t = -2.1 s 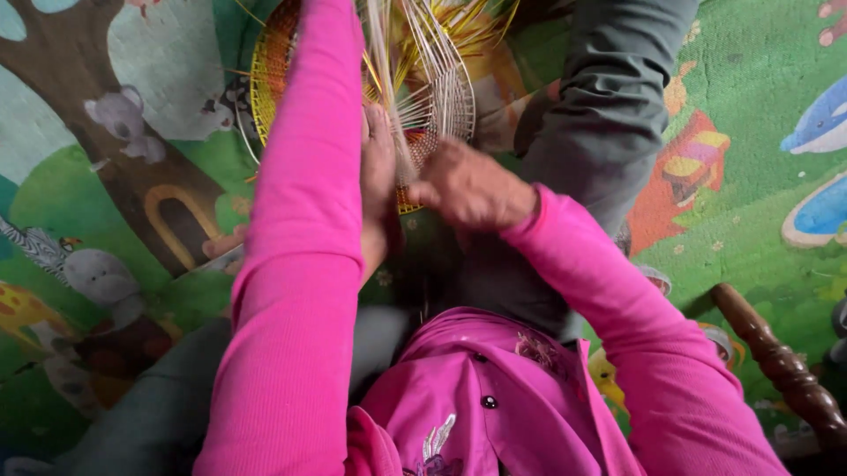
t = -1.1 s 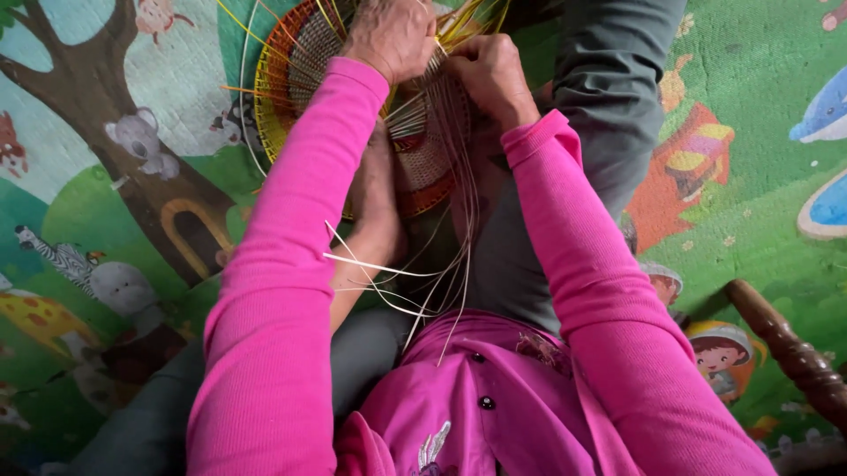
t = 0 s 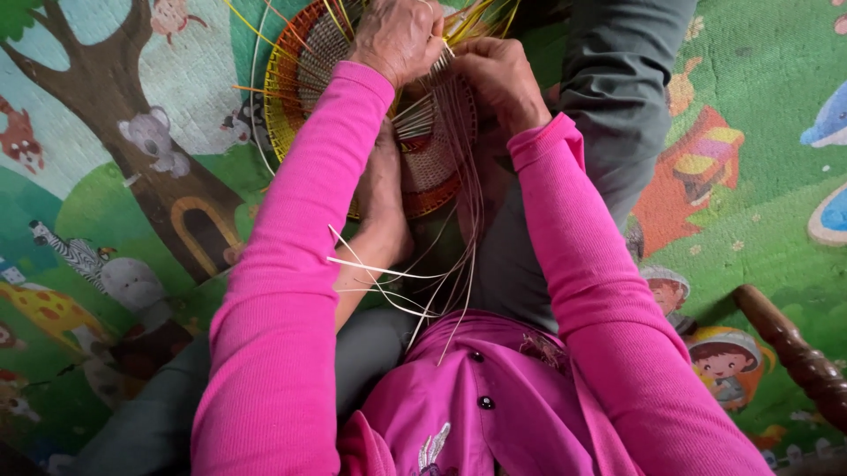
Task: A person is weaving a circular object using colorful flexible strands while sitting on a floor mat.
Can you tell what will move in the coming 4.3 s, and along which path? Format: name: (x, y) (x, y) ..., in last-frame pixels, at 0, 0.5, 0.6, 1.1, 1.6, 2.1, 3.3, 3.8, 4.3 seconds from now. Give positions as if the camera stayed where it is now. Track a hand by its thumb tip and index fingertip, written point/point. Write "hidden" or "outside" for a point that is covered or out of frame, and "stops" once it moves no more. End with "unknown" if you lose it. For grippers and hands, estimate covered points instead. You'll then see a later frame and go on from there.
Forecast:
left hand: (430, 29)/(429, 39) (426, 40)/(427, 53) (426, 47)/(429, 58) (432, 53)/(432, 54) (438, 65)/(442, 29) (429, 37)/(439, 34) (435, 26)/(442, 31) stops
right hand: (459, 62)/(450, 58) (453, 65)/(463, 45) (451, 64)/(457, 46) (454, 54)/(450, 33) (519, 24)/(525, 13) (501, 52)/(506, 66) (458, 50)/(465, 52) stops

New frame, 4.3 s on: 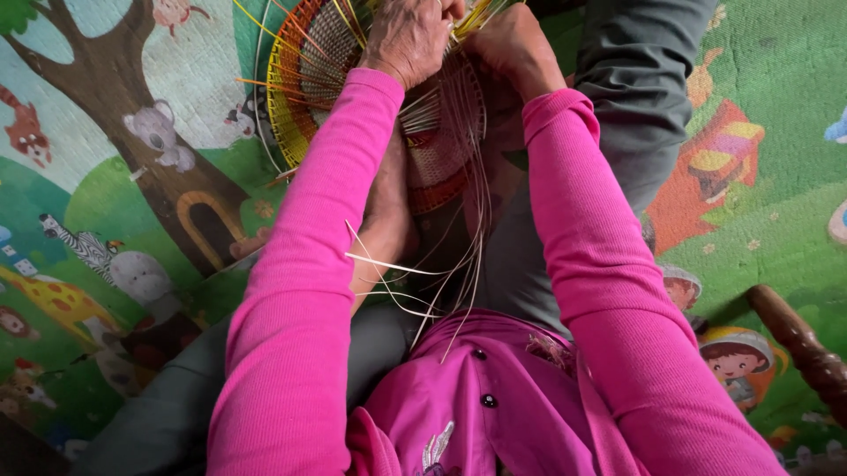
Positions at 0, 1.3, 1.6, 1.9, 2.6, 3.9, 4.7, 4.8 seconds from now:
left hand: (446, 12)/(452, 15) (465, 37)/(463, 39) (461, 46)/(459, 47) (459, 44)/(461, 47) (454, 36)/(454, 35) (455, 45)/(453, 49) (457, 61)/(456, 51) (450, 57)/(458, 42)
right hand: (463, 39)/(473, 40) (503, 35)/(495, 36) (492, 48)/(481, 59) (479, 55)/(480, 78) (475, 52)/(474, 60) (479, 60)/(483, 60) (481, 54)/(481, 44) (484, 53)/(489, 32)

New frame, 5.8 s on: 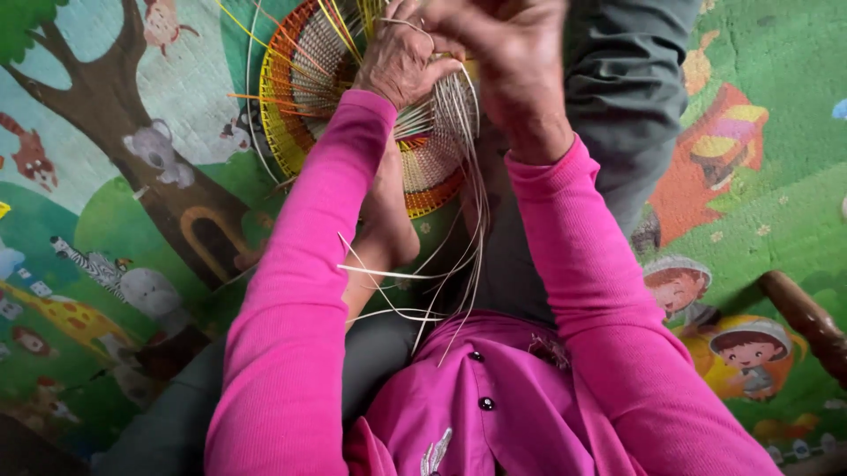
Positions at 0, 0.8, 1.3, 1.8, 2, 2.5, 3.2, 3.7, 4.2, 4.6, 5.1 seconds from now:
left hand: (458, 65)/(457, 57) (434, 58)/(430, 64) (429, 58)/(434, 43) (459, 57)/(459, 50) (449, 64)/(440, 64) (441, 68)/(435, 64) (447, 70)/(440, 67) (468, 37)/(467, 40) (447, 45)/(442, 47) (462, 23)/(461, 22) (439, 48)/(454, 45)
right hand: (451, 9)/(453, 1) (451, 60)/(451, 53) (463, 43)/(468, 25) (493, 7)/outside (479, 27)/(469, 28) (464, 61)/(457, 57) (468, 66)/(458, 57) (464, 66)/(459, 58) (468, 68)/(460, 57) (467, 49)/(464, 48) (462, 48)/(464, 47)

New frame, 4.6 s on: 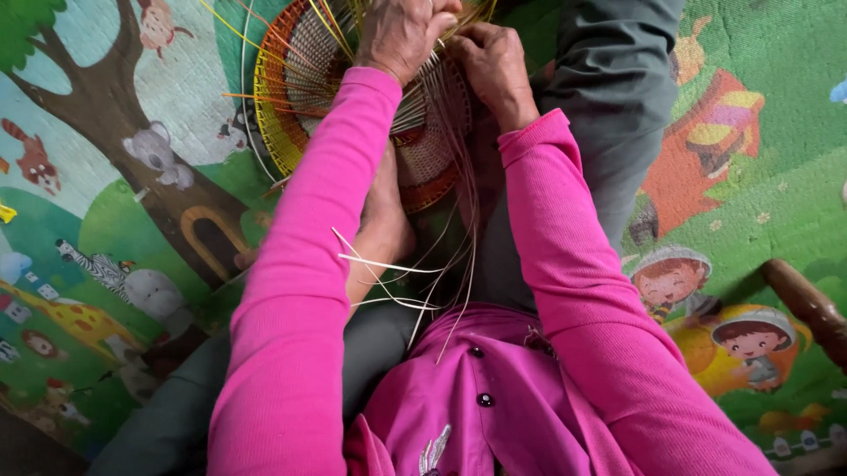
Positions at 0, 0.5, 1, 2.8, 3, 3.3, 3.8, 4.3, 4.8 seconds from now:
left hand: (450, 15)/(448, 15) (427, 43)/(442, 39) (434, 61)/(427, 61) (420, 45)/(433, 26) (447, 56)/(448, 48) (433, 63)/(430, 61) (405, 45)/(405, 42) (420, 55)/(417, 51) (417, 55)/(412, 22)
right hand: (456, 43)/(453, 42) (449, 42)/(451, 40) (457, 57)/(457, 60) unknown

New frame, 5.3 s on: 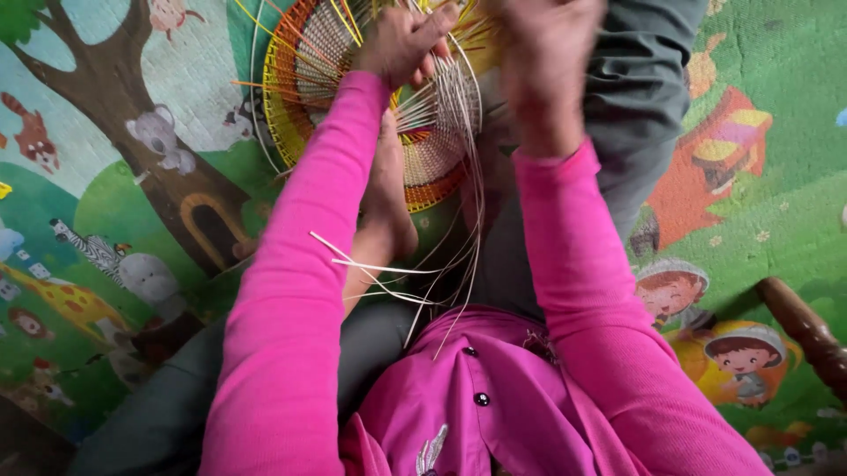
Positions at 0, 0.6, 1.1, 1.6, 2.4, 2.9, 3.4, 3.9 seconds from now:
left hand: (446, 10)/(435, 56) (420, 87)/(417, 88) (418, 91)/(421, 81) (409, 92)/(418, 77) (406, 32)/(414, 47) (407, 45)/(394, 43) (412, 68)/(416, 60) (412, 67)/(414, 68)
right hand: (461, 14)/(455, 5) (464, 44)/(463, 52) (460, 46)/(460, 54) (440, 70)/(445, 49) (434, 63)/(441, 41) (442, 64)/(436, 49) (435, 71)/(429, 51) (439, 72)/(433, 57)

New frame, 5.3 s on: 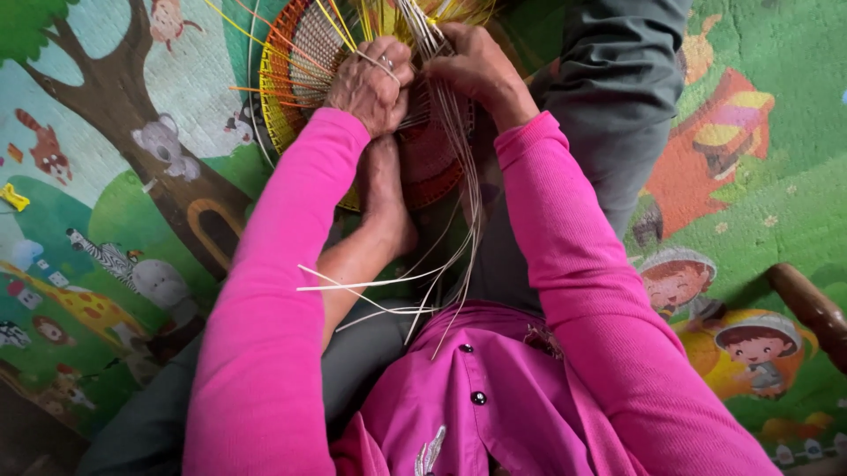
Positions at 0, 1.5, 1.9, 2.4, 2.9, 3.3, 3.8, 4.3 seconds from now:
round woven basket with yellow and orange strands: (369, 102) (377, 98) (366, 99) (362, 99) (359, 102) (361, 101) (360, 94) (353, 88)
bunch of long white strands: (457, 130) (457, 122) (452, 120) (416, 30) (414, 27) (409, 22) (407, 4) outside
left hand: (399, 95)/(400, 83) (322, 162)/(329, 159) (412, 36)/(395, 56) (408, 57)/(413, 59) (401, 64)/(401, 54) (405, 60)/(397, 44) (397, 62)/(414, 27) (390, 29)/(395, 34)
right hand: (435, 70)/(426, 46) (455, 46)/(456, 49) (472, 87)/(468, 30) (417, 12)/(429, 24) (440, 60)/(422, 43) (423, 64)/(414, 51) (418, 54)/(425, 41) (406, 31)/(415, 28)

